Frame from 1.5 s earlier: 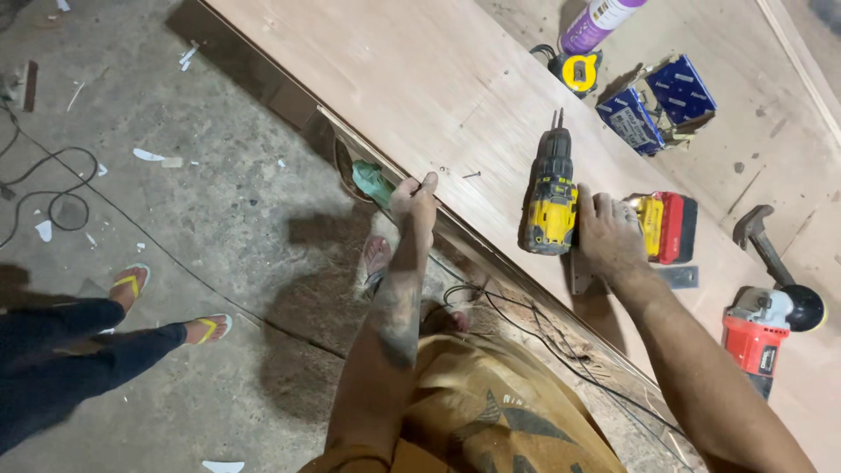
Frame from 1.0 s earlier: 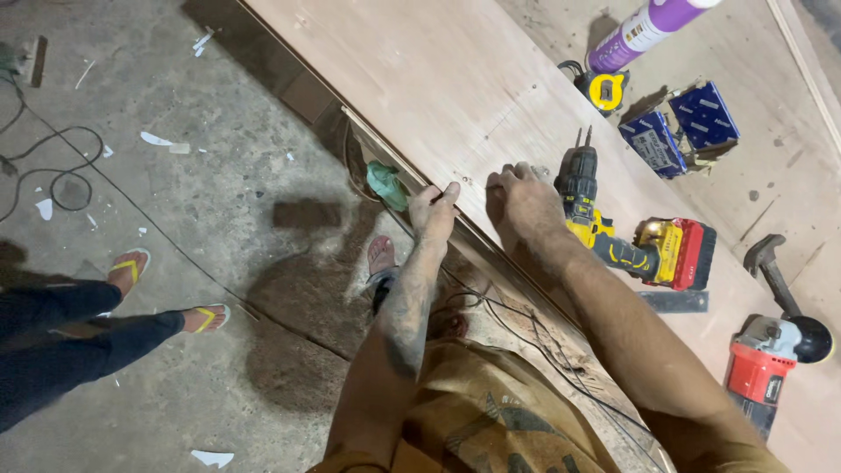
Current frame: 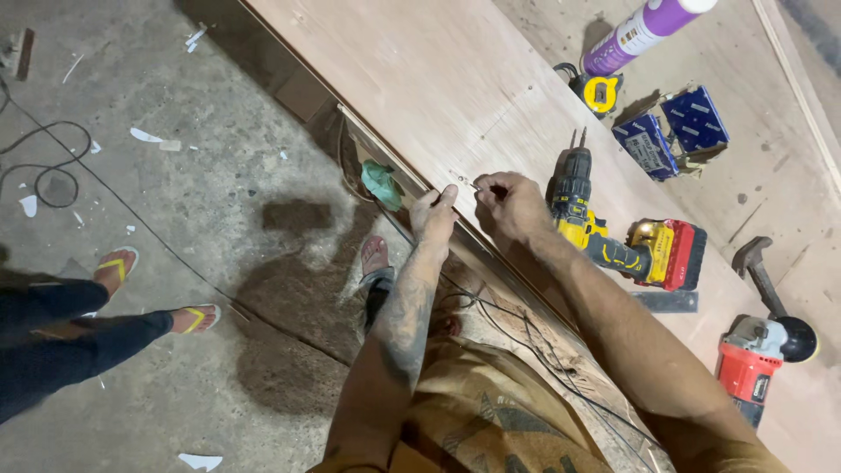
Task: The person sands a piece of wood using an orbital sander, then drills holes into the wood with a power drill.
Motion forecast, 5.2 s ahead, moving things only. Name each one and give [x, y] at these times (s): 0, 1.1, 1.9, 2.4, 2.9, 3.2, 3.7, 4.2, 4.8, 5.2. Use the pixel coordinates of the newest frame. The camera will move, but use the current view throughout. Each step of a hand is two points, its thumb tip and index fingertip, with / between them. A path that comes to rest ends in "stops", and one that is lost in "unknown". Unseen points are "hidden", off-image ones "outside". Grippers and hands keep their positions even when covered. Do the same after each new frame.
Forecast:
small dark screw: hidden hidden hidden hidden hidden hidden [529, 155] [477, 176] [462, 167] [464, 168]
left hand: [454, 185]/[441, 193] [458, 184]/[447, 185] [464, 191]/[457, 155] [477, 186]/[465, 157] [470, 181]/[460, 152] [472, 184]/[461, 151] [469, 191]/[462, 156] [472, 176]/[480, 167] [464, 171]/[470, 157] [471, 168]/[475, 161]
right hand: [479, 194]/[477, 186] [473, 181]/[468, 180] [497, 169]/[487, 150] [683, 140]/[685, 125] [677, 133]/[676, 130] [671, 127]/[676, 135] [535, 160]/[535, 149] [481, 181]/[479, 176] [592, 247]/[602, 220] [596, 269]/[606, 216]

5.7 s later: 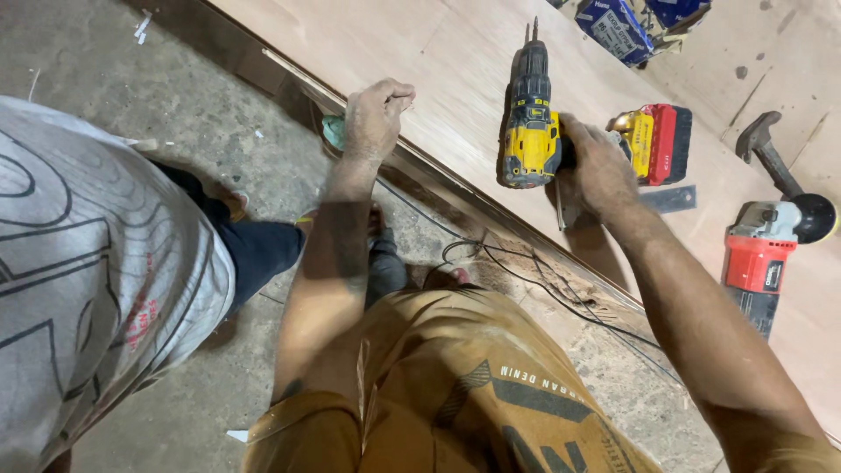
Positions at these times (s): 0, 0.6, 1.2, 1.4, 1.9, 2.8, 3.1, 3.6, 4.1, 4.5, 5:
yellow and black cordless drill: [555, 142] [589, 90] [515, 71] [510, 65] [503, 58] [485, 39] [487, 37] [480, 40] [478, 39] [478, 46] [470, 40]
left hand: [402, 99]/[413, 92] [406, 99]/[414, 93] [412, 104]/[405, 84] [413, 103]/[405, 86] [410, 105]/[402, 83] [405, 107]/[399, 89] [405, 105]/[399, 89] [401, 107]/[398, 94] [387, 109]/[375, 93] [397, 118]/[372, 123] [400, 120]/[373, 123]
right hand: [564, 170]/[561, 113] [546, 115]/[563, 114] [479, 106]/[484, 97] [477, 104]/[484, 90] [472, 96]/[479, 90] [489, 84]/[487, 82] [491, 85]/[496, 88] [487, 83]/[497, 91] [483, 88]/[487, 85] [486, 94]/[479, 88] [490, 84]/[494, 85]

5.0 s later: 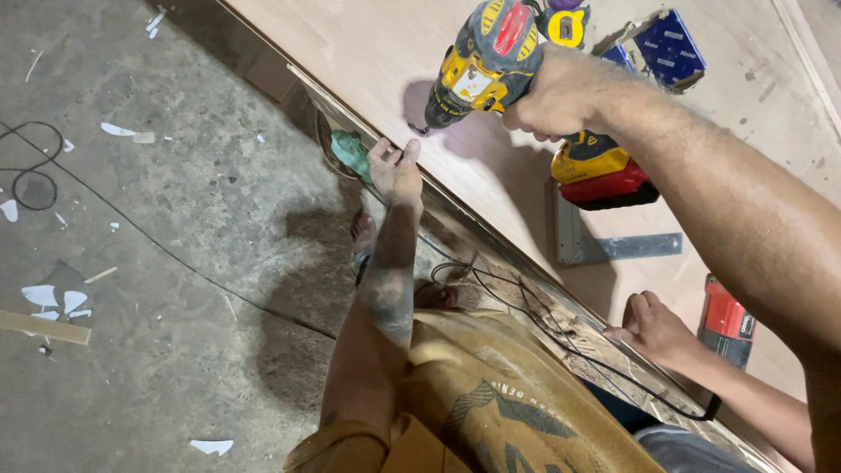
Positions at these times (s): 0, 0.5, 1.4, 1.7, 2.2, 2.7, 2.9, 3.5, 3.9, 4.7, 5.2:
yellow and black cordless drill: [506, 81] [505, 85] [496, 88] [496, 87] [490, 90] [484, 93] [486, 95] [482, 97] [482, 82] [513, 96] [499, 103]
left hand: [416, 141]/[388, 140] [416, 141]/[388, 139] [418, 140]/[389, 136] [417, 140]/[388, 137] [418, 142]/[388, 138] [418, 140]/[389, 137] [420, 141]/[391, 138] [417, 143]/[391, 138] [417, 139]/[376, 134] [418, 125]/[411, 128] [406, 115]/[396, 102]
right hand: [517, 122]/[520, 123] [519, 122]/[525, 120] [513, 123]/[512, 110] [513, 123]/[518, 113] [508, 124]/[512, 115] [504, 124]/[505, 106] [511, 122]/[516, 113] [472, 129]/[501, 99] [466, 116]/[486, 92] [486, 122]/[510, 126] [487, 133]/[500, 121]

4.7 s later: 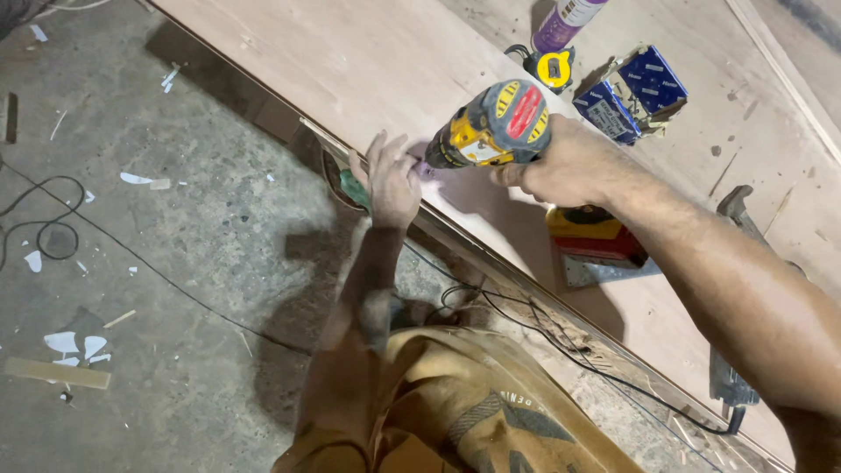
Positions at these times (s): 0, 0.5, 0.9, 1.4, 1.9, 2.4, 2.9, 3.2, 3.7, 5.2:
yellow and black cordless drill: [513, 145] [500, 148] [493, 147] [488, 149] [441, 158] [540, 165] [409, 201] [441, 127] [503, 248] [417, 237]
left hand: [423, 166]/[417, 169] [411, 157]/[401, 146] [408, 151]/[398, 140] [437, 101]/[461, 87] [446, 151]/[429, 122] [557, 146]/[541, 114] [376, 198]/[388, 193] [392, 86]/[407, 75] [546, 237]/[541, 207] [393, 245]/[405, 246]
right hand: [489, 169]/[511, 170] [491, 176]/[501, 163] [489, 171]/[493, 160] [488, 178]/[500, 165] [464, 186]/[473, 175] [500, 209]/[510, 198] [395, 225]/[428, 232] [443, 154]/[458, 158] [471, 248]/[476, 250] [376, 250]/[386, 243]

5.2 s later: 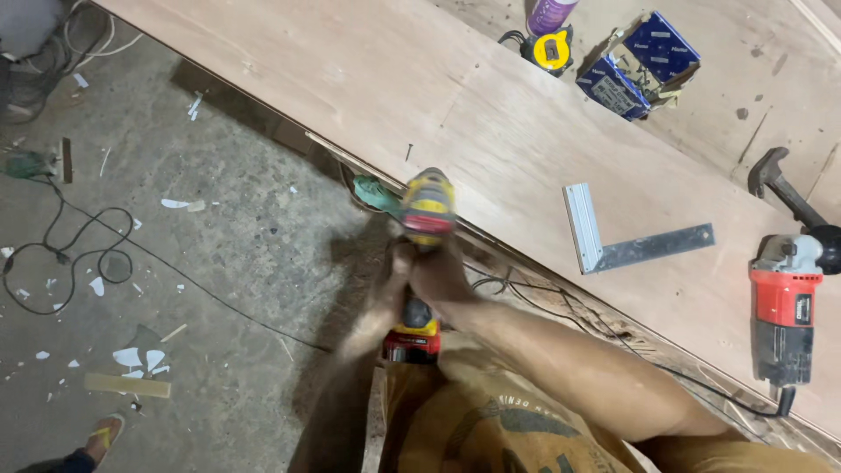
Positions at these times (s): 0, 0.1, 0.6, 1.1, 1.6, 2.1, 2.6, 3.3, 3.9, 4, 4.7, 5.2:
yellow and black cordless drill: [424, 236] [381, 224] [459, 142] [482, 248] [560, 247] [582, 259] [552, 247] [522, 163] [506, 154] [502, 154] [483, 136] [471, 138]
small dark screw: [409, 151] [409, 151] [409, 151] [409, 151] [409, 151] [428, 158] [429, 168] [428, 172] [426, 173] [428, 172] [426, 170] [418, 175]
left hand: [402, 246]/[416, 246] [362, 242]/[380, 257] [445, 192]/[428, 176] [470, 309]/[475, 251] [411, 161]/[404, 145] [426, 161]/[433, 154] [429, 168]/[435, 164] [434, 173]/[434, 170] [433, 174]/[435, 169] [435, 176]/[435, 170] [435, 171]/[434, 166] [417, 164]/[421, 160]
right hand: [382, 253]/[393, 246] [345, 241]/[379, 227] [417, 144]/[416, 151] [474, 237]/[462, 239] [535, 251]/[525, 254] [559, 273]/[543, 277] [516, 271]/[519, 241] [513, 188]/[514, 186] [503, 179]/[503, 178] [501, 178]/[502, 177] [468, 173]/[490, 145] [475, 170]/[484, 155]

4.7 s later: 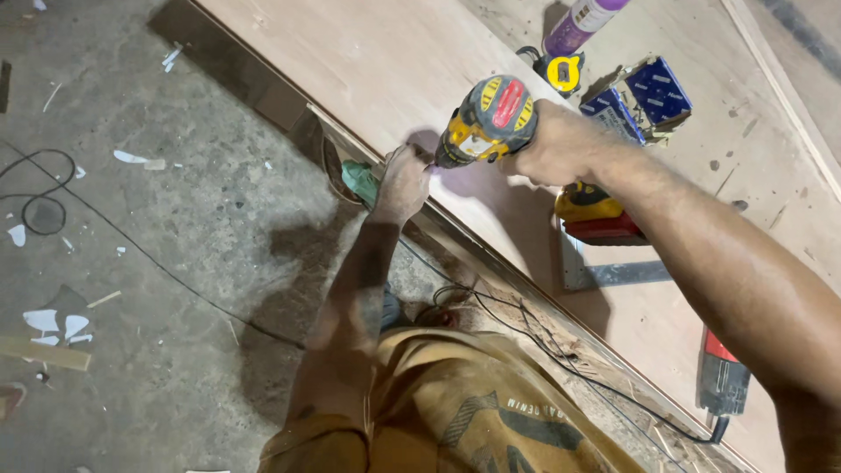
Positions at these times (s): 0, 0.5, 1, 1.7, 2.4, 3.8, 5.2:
yellow and black cordless drill: [503, 139] [491, 140] [493, 134] [484, 141] [475, 151] [562, 182] [705, 175]
left hand: [433, 170]/[433, 164] [420, 159]/[425, 155] [497, 109]/[500, 93] [486, 100]/[491, 84] [518, 61]/[481, 70] [428, 174]/[423, 149] [454, 234]/[437, 172]
right hand: [484, 173]/[506, 150] [491, 172]/[500, 159] [497, 170]/[507, 157] [483, 171]/[491, 159] [500, 166]/[500, 169] [553, 210]/[554, 201] [735, 241]/[758, 238]

